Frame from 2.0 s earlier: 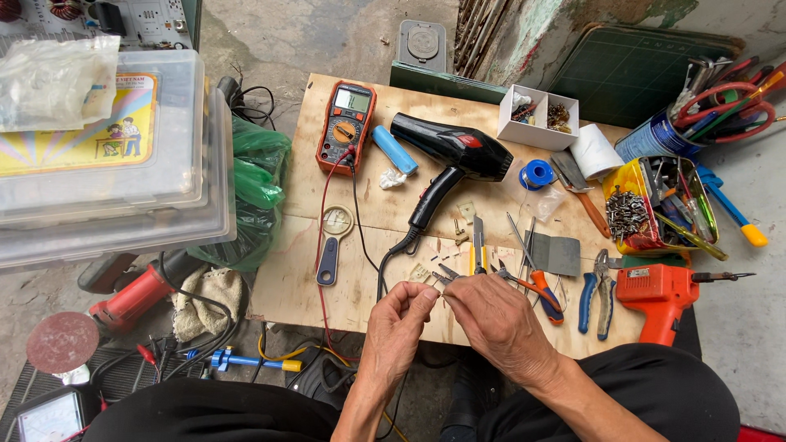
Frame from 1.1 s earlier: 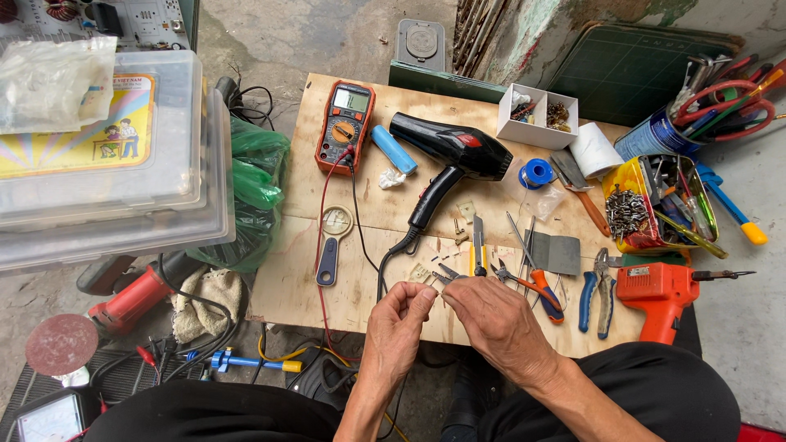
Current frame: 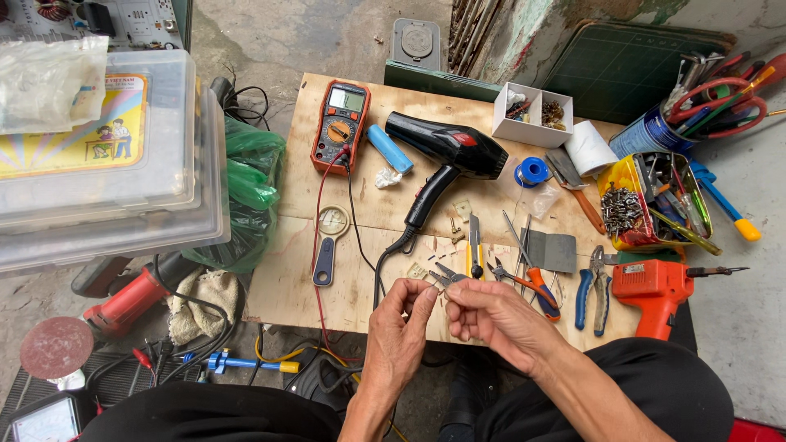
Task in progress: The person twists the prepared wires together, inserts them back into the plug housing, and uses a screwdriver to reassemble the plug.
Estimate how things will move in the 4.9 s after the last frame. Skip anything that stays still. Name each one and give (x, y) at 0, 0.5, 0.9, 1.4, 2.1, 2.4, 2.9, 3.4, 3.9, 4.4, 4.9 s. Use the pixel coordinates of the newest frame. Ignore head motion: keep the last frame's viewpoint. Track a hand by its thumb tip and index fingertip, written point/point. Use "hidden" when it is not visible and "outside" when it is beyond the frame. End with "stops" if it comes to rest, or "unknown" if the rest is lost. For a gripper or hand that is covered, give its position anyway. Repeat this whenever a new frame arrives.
black power cord end with stripped wires: (438, 291) (435, 291) (434, 290) (442, 288) (444, 288) (444, 288) (450, 295) (449, 294) (451, 302) stops
left hand: (432, 292)/(435, 299) (429, 287)/(434, 297) (427, 287)/(432, 296) (439, 291)/(445, 292) (440, 293)/(448, 296) (440, 294)/(448, 296) (449, 301)/(453, 303) (448, 300)/(449, 302) (451, 307)/(456, 320) (453, 306)/(459, 320) (454, 309)/(451, 308)
right hand: (446, 291)/(448, 299) (444, 295)/(446, 294) (444, 295)/(444, 290) (451, 287)/(452, 288) (458, 284)/(445, 286) (458, 285)/(444, 288) (457, 285)/(453, 288) (467, 289)/(454, 267) (462, 301)/(468, 303) (466, 301)/(474, 307) (469, 294)/(471, 306)

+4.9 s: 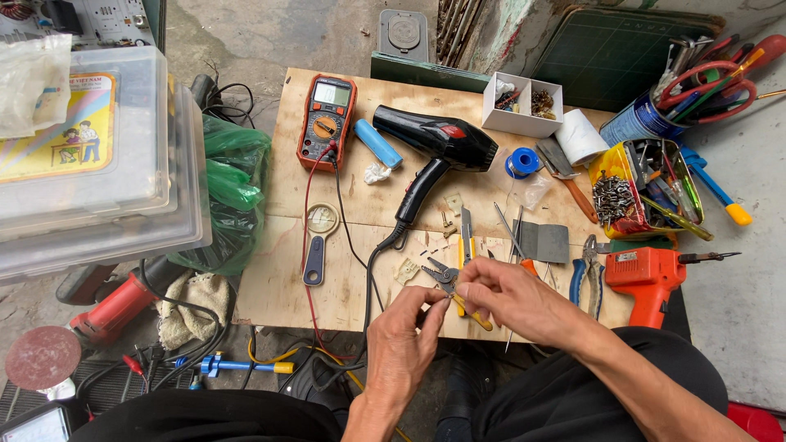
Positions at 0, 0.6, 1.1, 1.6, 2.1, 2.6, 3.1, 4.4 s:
right hand: (460, 287)/(463, 300) (458, 300)/(458, 300) (455, 298)/(463, 310) (461, 297)/(454, 285) (455, 301)/(451, 300) (460, 296)/(464, 307) (455, 300)/(447, 295) (461, 299)/(458, 299)

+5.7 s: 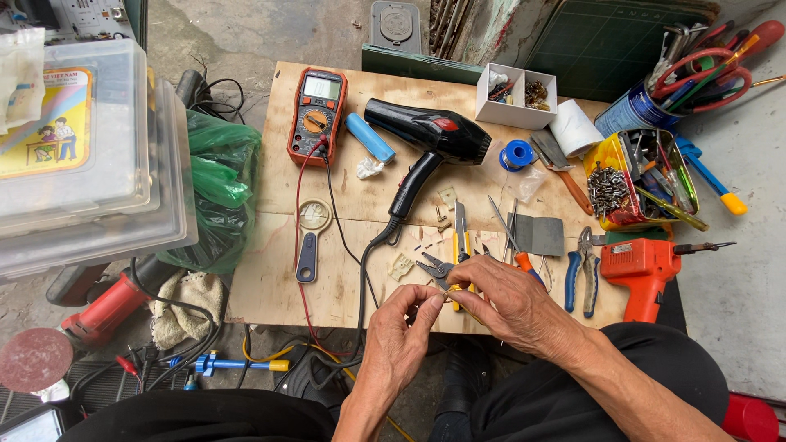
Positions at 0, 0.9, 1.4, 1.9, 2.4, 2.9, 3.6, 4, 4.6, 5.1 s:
black power cord end with stripped wires: (443, 293) (443, 291) (438, 287) (439, 287) (444, 286) (448, 289) (442, 281) (434, 279) (437, 280) (438, 284)
left hand: (438, 300)/(442, 303) (438, 300)/(436, 301) (431, 296)/(431, 291) (433, 296)/(431, 292) (441, 294)/(443, 292) (444, 291)/(448, 293) (440, 287)/(441, 283) (429, 286)/(431, 283) (433, 285)/(436, 285) (435, 289)/(438, 288)
right hand: (454, 297)/(453, 284) (453, 285)/(456, 301) (449, 291)/(449, 285) (449, 289)/(451, 287) (455, 288)/(455, 284) (458, 281)/(445, 281) (470, 268)/(448, 280) (451, 278)/(438, 278) (445, 278)/(440, 281) (445, 280)/(440, 286)

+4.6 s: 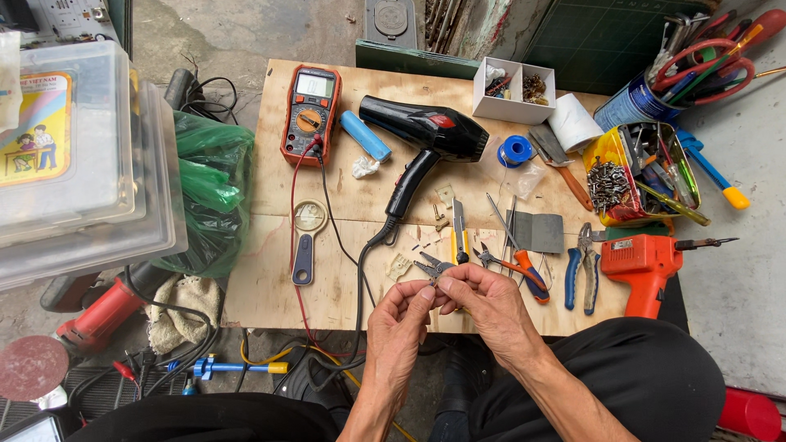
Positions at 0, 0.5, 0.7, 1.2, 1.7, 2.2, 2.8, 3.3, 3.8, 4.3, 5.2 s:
black power cord end with stripped wires: (434, 284) (435, 288) (435, 290) (438, 290) (431, 286) (432, 291) (373, 282) (374, 271) (381, 257) (382, 204) (441, 119)
small brass plug pin: (441, 223) (441, 223) (441, 223) (441, 223) (441, 223) (441, 223) (441, 223) (441, 223) (447, 201) (461, 151) (463, 107)
left hand: (430, 289)/(433, 288) (431, 293)/(435, 292) (429, 297)/(432, 295) (436, 295)/(439, 292) (429, 290)/(434, 293) (432, 295)/(439, 301) (373, 286)/(377, 284) (372, 276)/(375, 278) (379, 263)/(383, 261) (383, 212)/(377, 212) (441, 124)/(437, 127)
right hand: (442, 282)/(437, 284) (442, 283)/(438, 289) (441, 285)/(438, 294) (447, 284)/(443, 290) (445, 282)/(433, 285) (443, 285)/(437, 289) (447, 257)/(443, 252) (445, 220)/(447, 229) (443, 227)/(445, 240) (453, 161)/(461, 162) (475, 102)/(468, 95)

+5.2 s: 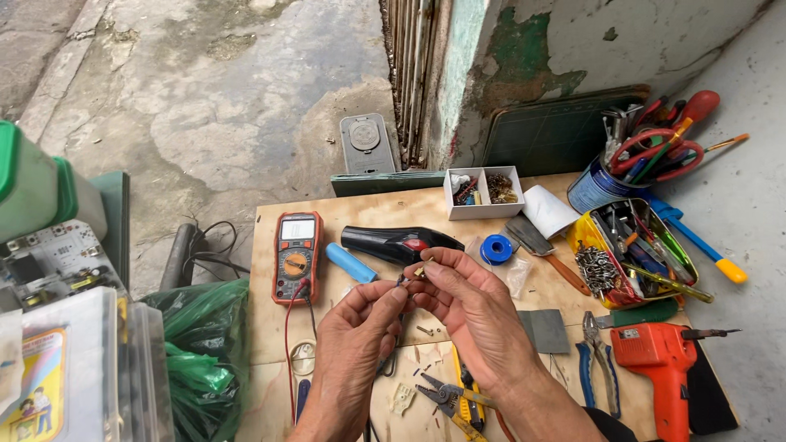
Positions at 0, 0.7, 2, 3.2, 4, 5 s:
black power cord end with stripped wires: (402, 284) (381, 297) (373, 308) (375, 330) (384, 345) (385, 373)
small brass plug pin: (419, 271) (397, 289) (410, 296) (402, 314) (411, 327) (408, 357)
left hand: (401, 291)/(400, 289) (383, 303)/(384, 300) (407, 312)/(404, 298) (400, 324)/(403, 315) (407, 342)/(411, 330) (407, 368)/(407, 366)
right hand: (428, 267)/(423, 254) (409, 286)/(403, 272) (415, 299)/(409, 309) (415, 315)/(408, 311) (421, 329)/(417, 323) (415, 359)/(413, 358)

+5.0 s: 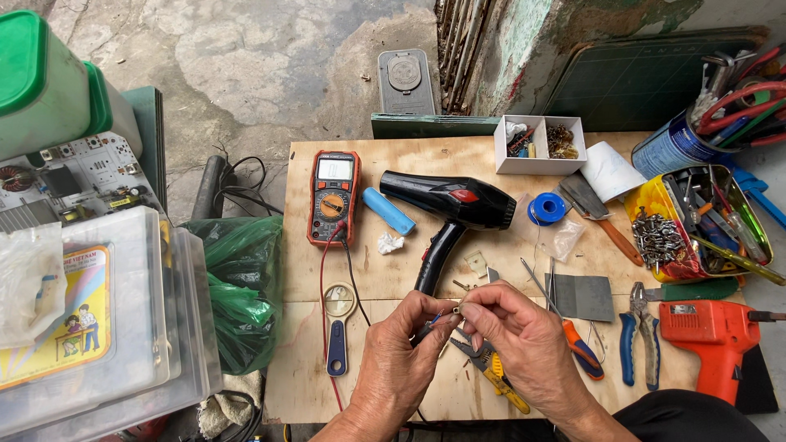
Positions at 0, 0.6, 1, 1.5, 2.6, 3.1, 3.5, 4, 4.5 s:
black power cord end with stripped wires: (432, 323) (433, 323) (437, 320) (442, 305) (461, 295) (463, 299) (461, 304) (448, 322) (401, 347)
small brass plug pin: (457, 309) (457, 312) (460, 310) (464, 295) (478, 289) (479, 297) (475, 302) (463, 321) (405, 339)
left hand: (456, 320)/(456, 318) (455, 323)/(453, 319) (463, 321)/(458, 322) (467, 309)/(463, 304) (459, 297)/(459, 300) (459, 302)/(461, 307) (460, 306)/(459, 311) (450, 322)/(453, 331) (398, 346)/(404, 343)
right hand: (465, 312)/(462, 311) (465, 315)/(462, 314) (471, 318)/(468, 315) (477, 310)/(472, 302) (502, 292)/(488, 281) (497, 295)/(484, 284) (489, 298)/(484, 279) (475, 314)/(468, 289) (524, 323)/(518, 331)

